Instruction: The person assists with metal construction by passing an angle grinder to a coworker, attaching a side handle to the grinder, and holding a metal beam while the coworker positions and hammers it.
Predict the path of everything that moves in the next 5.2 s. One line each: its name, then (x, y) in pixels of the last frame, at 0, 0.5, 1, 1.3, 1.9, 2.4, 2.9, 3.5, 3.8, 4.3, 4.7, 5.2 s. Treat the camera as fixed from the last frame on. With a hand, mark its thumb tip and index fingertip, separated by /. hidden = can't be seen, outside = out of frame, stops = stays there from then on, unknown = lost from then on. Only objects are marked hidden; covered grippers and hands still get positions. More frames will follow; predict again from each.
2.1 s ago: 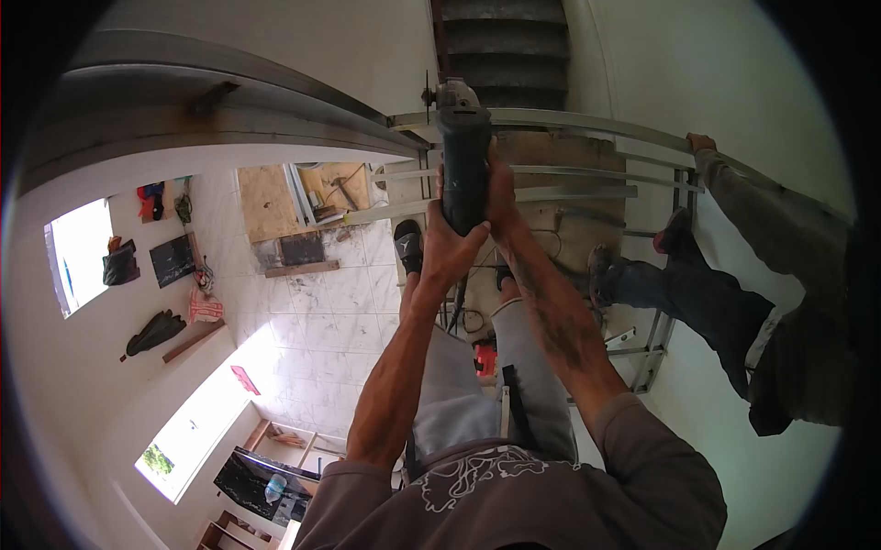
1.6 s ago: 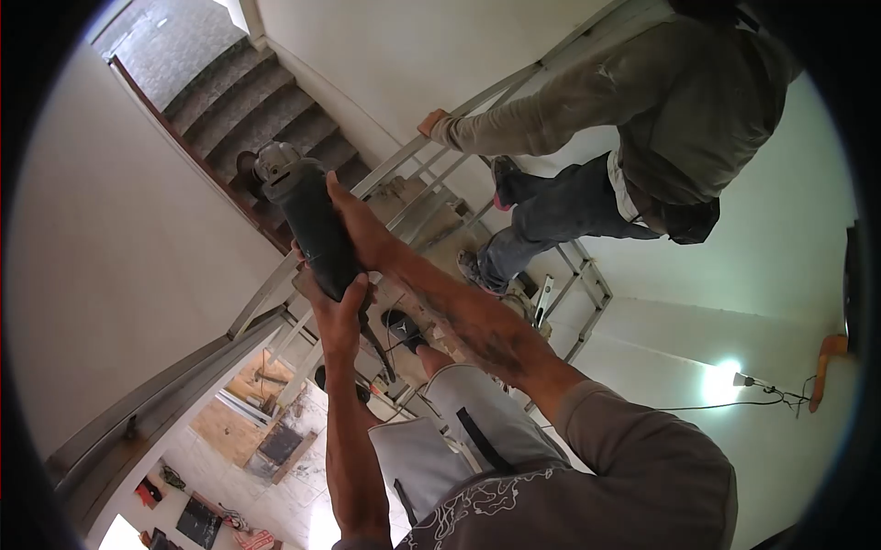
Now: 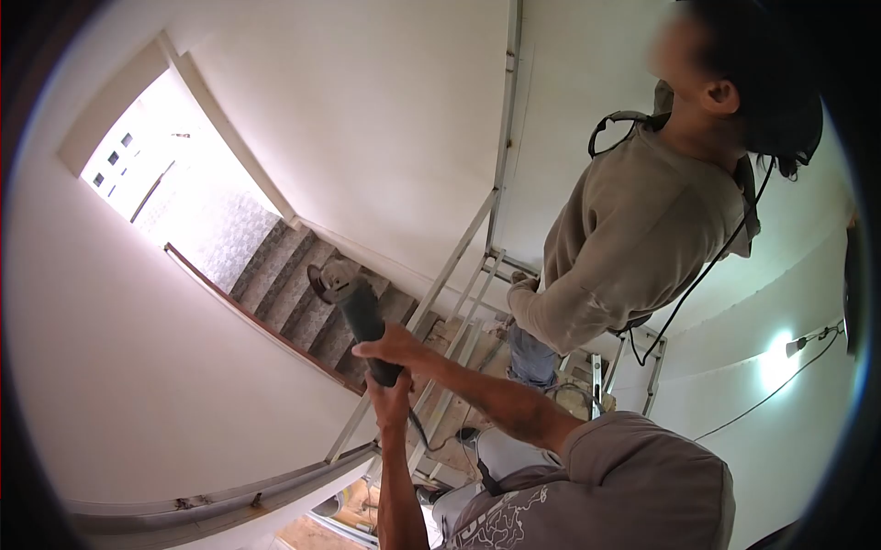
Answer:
dark corded angle grinder: (363, 316) (416, 293) (402, 304) (464, 261) stops
left hand: (405, 368)/(388, 367) (409, 419)/(391, 405) (379, 469)/(369, 462) (381, 484)/(374, 480) (384, 507)/(381, 507) (381, 511)/(377, 511) (386, 510)/(387, 510) (382, 502)/(384, 502) (382, 507)/(383, 507) (384, 513)/(387, 513) stops
right hand: (356, 351)/(367, 345) (398, 306)/(406, 305) (457, 253)/(419, 259) (442, 284)/(434, 272) (454, 194)/(462, 182) (528, 213)/(543, 206) (496, 376)/(501, 375) (516, 427)/(520, 429) (501, 412)/(503, 414) (511, 429)/(517, 436) stops

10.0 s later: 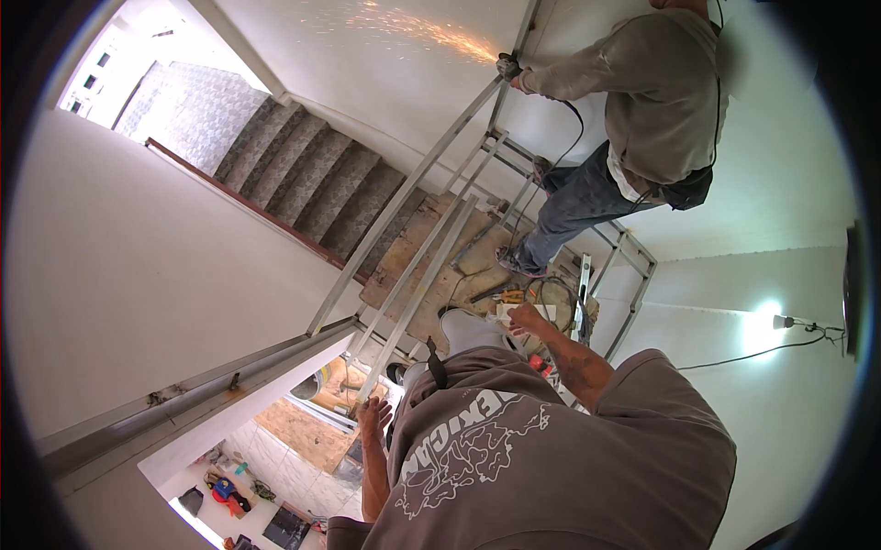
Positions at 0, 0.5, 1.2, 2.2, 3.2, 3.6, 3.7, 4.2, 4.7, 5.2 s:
dark corded angle grinder: (511, 69) (511, 69) (511, 69) (415, 272) (382, 347) (340, 387) (333, 397) (353, 429) (352, 439) (351, 441)
left hand: (374, 397)/(377, 397) (374, 397)/(377, 397) (380, 391)/(383, 392) (431, 262)/(420, 268) (357, 396)/(366, 390) (343, 420)/(353, 412) (341, 424)/(353, 416) (329, 436)/(341, 427) (328, 440)/(336, 435) (330, 442)/(338, 436)
right hand: (505, 310)/(508, 319) (506, 312)/(509, 319) (506, 307)/(508, 315) (511, 314)/(510, 315) (425, 387)/(413, 363) (399, 420)/(392, 400) (395, 426)/(389, 410) (383, 396)/(385, 378) (479, 331)/(492, 328) (507, 344)/(514, 349)

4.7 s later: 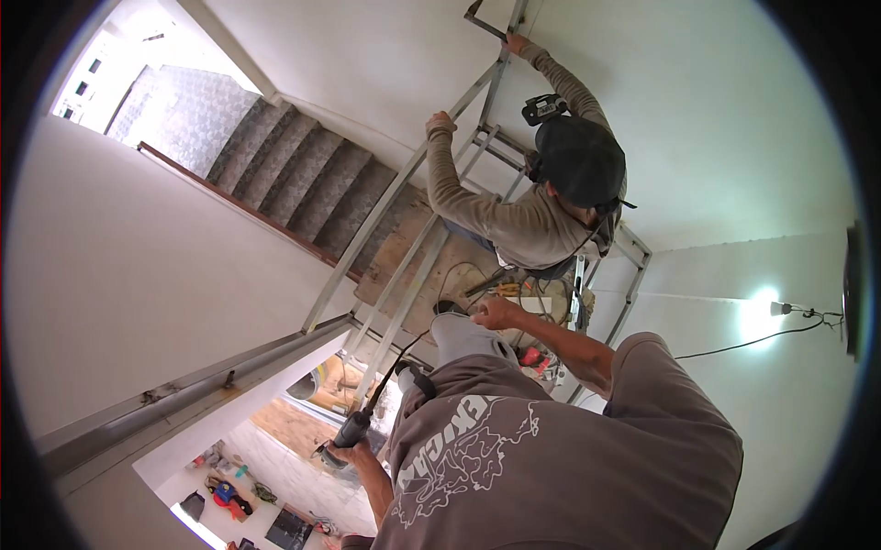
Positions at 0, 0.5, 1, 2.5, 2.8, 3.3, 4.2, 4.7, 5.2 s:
dark corded angle grinder: (348, 434) (349, 435) (350, 439) (347, 449) (344, 452) (351, 454) (403, 363) (378, 391) (369, 397)
left hand: (326, 438)/(333, 433) (327, 440)/(335, 433) (330, 444)/(338, 436) (332, 456)/(338, 449) (332, 459)/(336, 453) (333, 462)/(337, 456) (380, 426)/(382, 417) (487, 497)/(488, 499) (573, 504)/(565, 511)
right hand: (475, 323)/(487, 320) (504, 335)/(511, 340) (491, 327)/(497, 333) (404, 320)/(407, 313) (342, 353)/(342, 341) (286, 410)/(277, 398) (402, 424)/(403, 415) (410, 469)/(403, 460) (408, 476)/(402, 467)

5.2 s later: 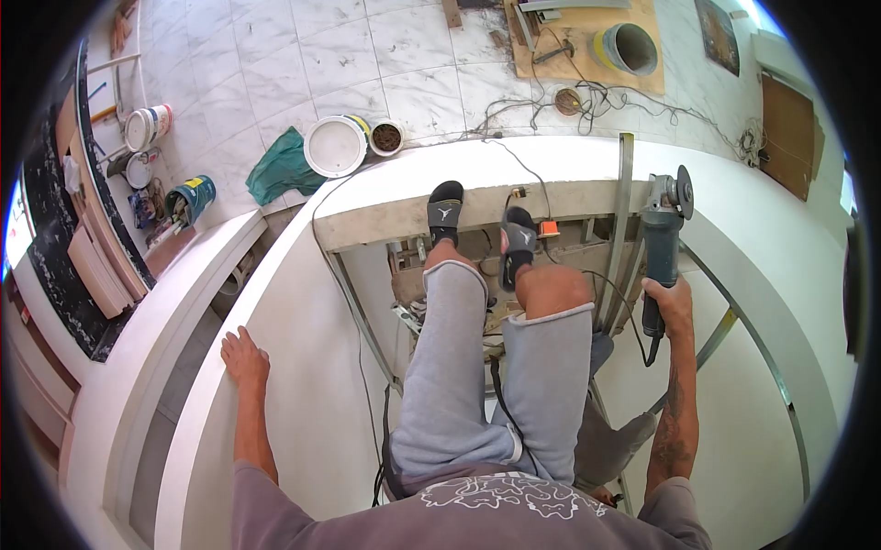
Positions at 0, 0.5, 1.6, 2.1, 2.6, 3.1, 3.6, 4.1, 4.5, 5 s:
dark corded angle grinder: (661, 247) (628, 203) (540, 210) (492, 59) outside outside (475, 24) (498, 107) (548, 167) (592, 170)
left hand: (255, 353)/(238, 329) (247, 365)/(224, 349) (223, 246)/(219, 236) (182, 69)/(182, 72) (255, 27)/(255, 31) outside (449, 32)/(455, 41) (472, 109)/(477, 113) (529, 164)/(537, 163) (578, 169)/(582, 166)
right hand: (647, 281)/(654, 278) (619, 242)/(629, 237) (505, 213)/(511, 225) (462, 67)/(479, 79) (424, 0)/(447, 12) outside (425, 19)/(438, 39) (451, 84)/(462, 109) (459, 196)/(454, 206) (494, 259)/(491, 266)

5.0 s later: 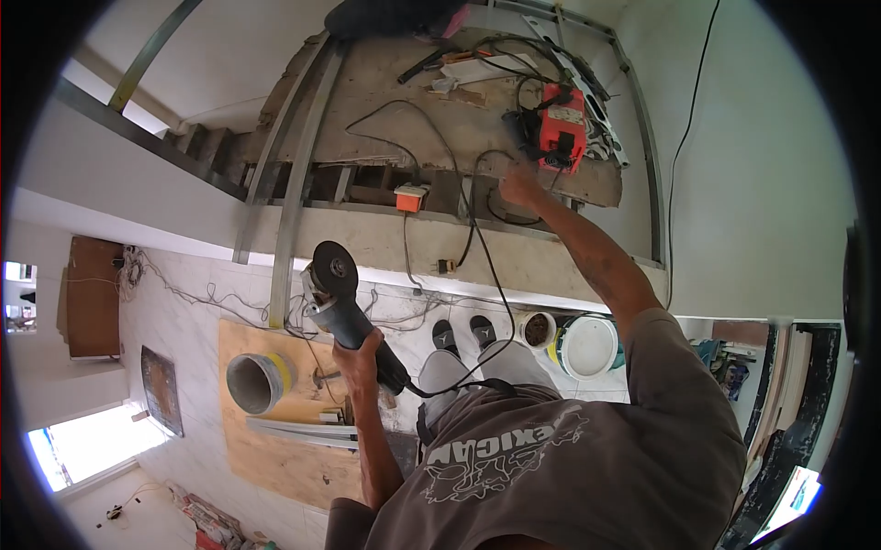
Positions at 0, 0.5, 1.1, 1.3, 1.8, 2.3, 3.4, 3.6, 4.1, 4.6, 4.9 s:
dark corded angle grinder: (350, 324) (318, 349) (351, 355) (361, 365) (385, 367) (393, 302) (520, 347) (542, 353) (570, 338) (578, 318) (580, 318)
black grinder side handle: (516, 131) (516, 131) (511, 120) (504, 121) (473, 102) (575, 194) (620, 407) (635, 392) (655, 379) (660, 368) (662, 366)
left hand: (375, 332)/(364, 328) (347, 347)/(328, 351) (383, 351)/(367, 349) (393, 365)/(382, 351) (410, 367)/(392, 344) (431, 316)/(397, 283) (539, 371)/(492, 346) (559, 375)/(516, 351) (579, 365)/(546, 336) (585, 350)/(553, 311) (586, 348)/(558, 312)
right hand: (502, 186)/(508, 177) (508, 141)/(511, 138) (504, 136)/(509, 133) (500, 134)/(505, 130) (482, 105)/(492, 101) (628, 217)/(620, 169) (637, 424)/(654, 405) (655, 406)/(672, 374) (665, 394)/(679, 372) (668, 389)/(679, 378) (669, 385)/(683, 375)

